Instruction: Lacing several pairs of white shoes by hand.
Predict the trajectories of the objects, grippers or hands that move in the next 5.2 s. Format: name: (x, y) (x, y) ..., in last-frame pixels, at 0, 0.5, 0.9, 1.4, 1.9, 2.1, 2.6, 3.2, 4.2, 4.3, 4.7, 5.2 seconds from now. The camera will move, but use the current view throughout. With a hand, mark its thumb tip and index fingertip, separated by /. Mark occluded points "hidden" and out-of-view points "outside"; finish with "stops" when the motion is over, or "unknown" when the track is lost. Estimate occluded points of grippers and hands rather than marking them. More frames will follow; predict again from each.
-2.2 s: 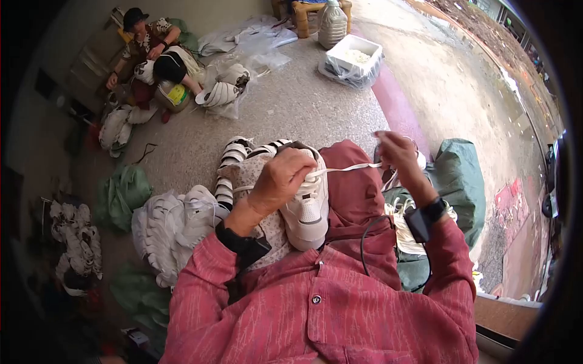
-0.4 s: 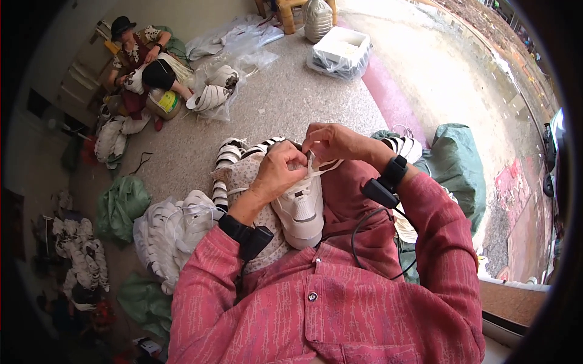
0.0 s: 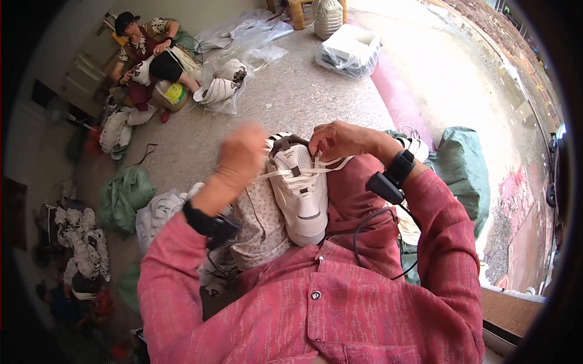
white flat shoelace: (302, 177) (318, 169) (291, 168) (289, 169) (281, 174) (274, 178) (293, 173) (288, 179) (287, 184) (287, 183) (310, 176) (306, 175)
left hand: (261, 144)/(259, 144) (312, 163)/(311, 158) (202, 134)/(201, 135) (242, 188)/(245, 186) (186, 190)/(191, 186) (167, 214)/(173, 207) (239, 182)/(246, 176) (282, 177)/(280, 181) (280, 182)/(286, 169) (282, 180)/(285, 168) (290, 186)/(287, 175) (285, 182)/(284, 184)
right hand: (323, 161)/(313, 155) (321, 165)/(314, 156) (319, 163)/(311, 155) (316, 149)/(312, 144) (316, 156)/(315, 150) (406, 147)/(405, 150) (339, 160)/(337, 156) (296, 186)/(298, 177) (295, 165)/(293, 162) (293, 169)/(291, 167) (312, 129)/(314, 128) (343, 96)/(339, 101)

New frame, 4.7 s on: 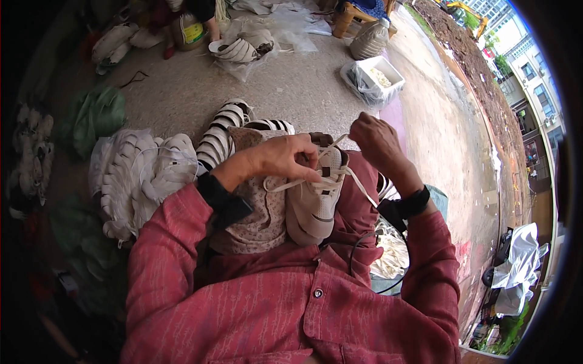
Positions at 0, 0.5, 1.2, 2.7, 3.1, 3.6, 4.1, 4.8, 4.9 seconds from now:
white flat shoelace: (326, 179) (326, 177) (327, 173) (321, 162) (322, 139) (324, 164) (318, 162) (311, 167) (313, 167)
left hand: (311, 182)/(310, 170) (307, 176)/(302, 177) (317, 147)/(321, 142) (327, 154)/(327, 148) (336, 113)/(343, 120) (272, 135)/(286, 135) (210, 137)/(222, 129) (214, 129)/(227, 134) (228, 132)/(238, 139)
right hand: (349, 139)/(351, 139) (385, 124)/(381, 127) (366, 163)/(360, 177) (341, 146)/(336, 149) (306, 169)/(299, 162) (379, 127)/(370, 127) (396, 147)/(387, 144) (346, 169)/(343, 178) (350, 167)/(349, 180)

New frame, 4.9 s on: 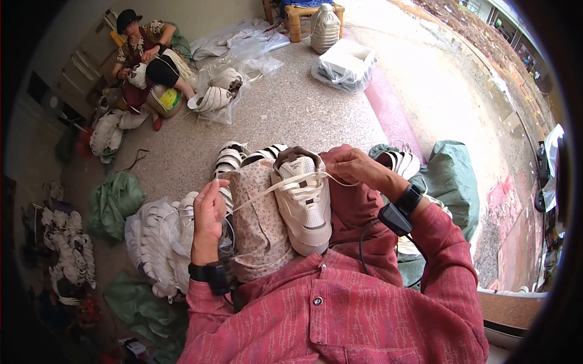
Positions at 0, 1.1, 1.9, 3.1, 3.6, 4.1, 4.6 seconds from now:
left hand: (213, 182)/(224, 183) (281, 175)/(281, 179) (281, 178)/(274, 178) (278, 196)/(276, 194) (267, 191)/(268, 185) (269, 174)/(271, 168) (281, 182)/(279, 194)
right hand: (329, 167)/(335, 179) (320, 152)/(316, 151) (294, 175)/(288, 173) (327, 134)/(330, 134) (330, 157)/(329, 153) (303, 159)/(303, 157) (332, 135)/(333, 135)

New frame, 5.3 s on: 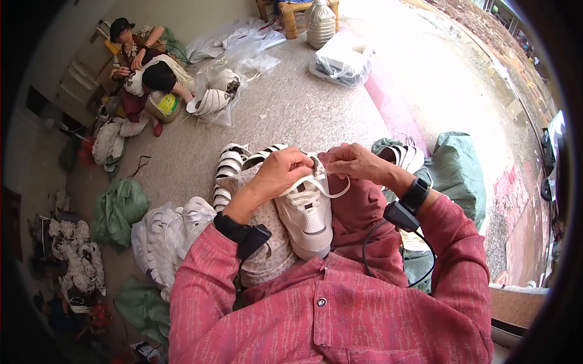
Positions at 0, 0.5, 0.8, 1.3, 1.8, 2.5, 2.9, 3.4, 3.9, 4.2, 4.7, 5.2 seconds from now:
white sneaker upper with brown collar: (306, 207) (307, 208) (302, 206) (303, 207) (303, 208) (304, 207) (305, 207) (304, 206) (302, 206) (304, 207) (361, 219) (365, 222)
white flat shoelace: (314, 184) (317, 185) (299, 182) (299, 182) (302, 186) (300, 187) (302, 188) (303, 195) (298, 201) (303, 197) (362, 219) (377, 221)
white sneaker upper with brown collar: hidden hidden hidden hidden hidden hidden hidden hidden hidden hidden (311, 207) (286, 205)
left hand: (308, 169)/(309, 164) (311, 167)/(308, 166) (258, 164)/(256, 164) (257, 181)/(259, 171) (287, 184)/(283, 182) (288, 205)/(285, 197) (286, 205)/(278, 193) (297, 230)/(287, 213) (284, 235)/(286, 213) (264, 190)/(266, 173) (307, 172)/(303, 166) (254, 179)/(268, 155)
right hand: (329, 166)/(329, 173) (325, 170)/(334, 180) (324, 159)/(326, 169) (326, 168)/(318, 164) (326, 173)/(326, 173) (328, 183)/(323, 179) (328, 185)/(323, 180) (333, 194)/(331, 186) (312, 183)/(316, 168) (292, 158)/(296, 156) (371, 191)/(346, 185) (380, 194)/(355, 182)

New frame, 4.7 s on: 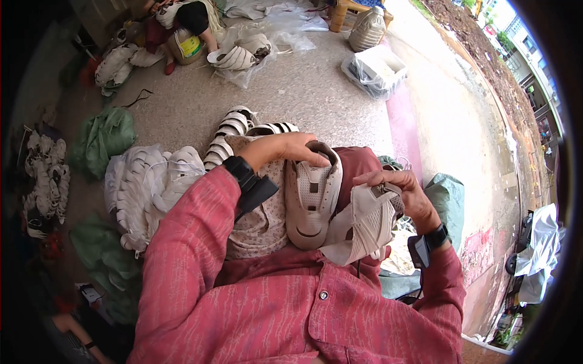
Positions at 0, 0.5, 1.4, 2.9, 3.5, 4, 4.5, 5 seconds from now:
white sneaker upper with brown collar: (366, 223) (365, 226) hidden hidden (422, 302) hidden hidden hidden
white flat shoelace: (373, 223) (383, 229) hidden hidden hidden hidden hidden hidden
white sneaker upper with brown collar: (312, 196) (301, 186) (308, 181) (307, 188) (305, 186) (311, 188) stops
white flat shoelace: hidden hidden hidden hidden (389, 215) (413, 192) (357, 203) (307, 204)
left hand: (325, 160)/(318, 153) (282, 148)/(302, 129) (324, 132)/(315, 135) (310, 141)/(307, 130) (302, 141)/(301, 131) (363, 217)/(377, 181) (174, 219)/(191, 227) (116, 197)/(119, 200)
right hand: (392, 200)/(369, 186) (393, 206)/(375, 186) (363, 135)/(348, 130) (398, 288)/(398, 286) (389, 205)/(387, 207) (417, 223)/(411, 192) (483, 180)/(484, 179) (472, 196)/(467, 184)

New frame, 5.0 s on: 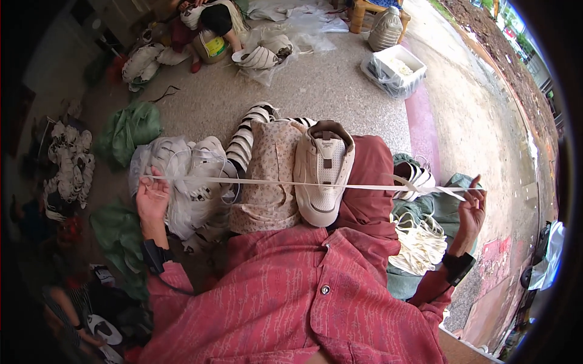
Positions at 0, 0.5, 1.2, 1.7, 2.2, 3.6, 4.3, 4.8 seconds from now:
white flat shoelace: (314, 185) (314, 228) (320, 224) (319, 223) (318, 223) (318, 224) (318, 224) (309, 224)
left hand: (140, 177)/(143, 179) (119, 174)/(123, 169) (317, 184)/(318, 171) (316, 188)/(318, 179) (316, 187)/(318, 178) (314, 189)/(315, 183) (311, 186)/(309, 181) (237, 161)/(228, 146)
right hand: (486, 192)/(480, 179) (499, 223)/(498, 218) (336, 188)/(339, 183) (337, 189)/(335, 184) (333, 189)/(332, 184) (336, 192)/(333, 179) (336, 193)/(330, 181) (345, 205)/(351, 196)

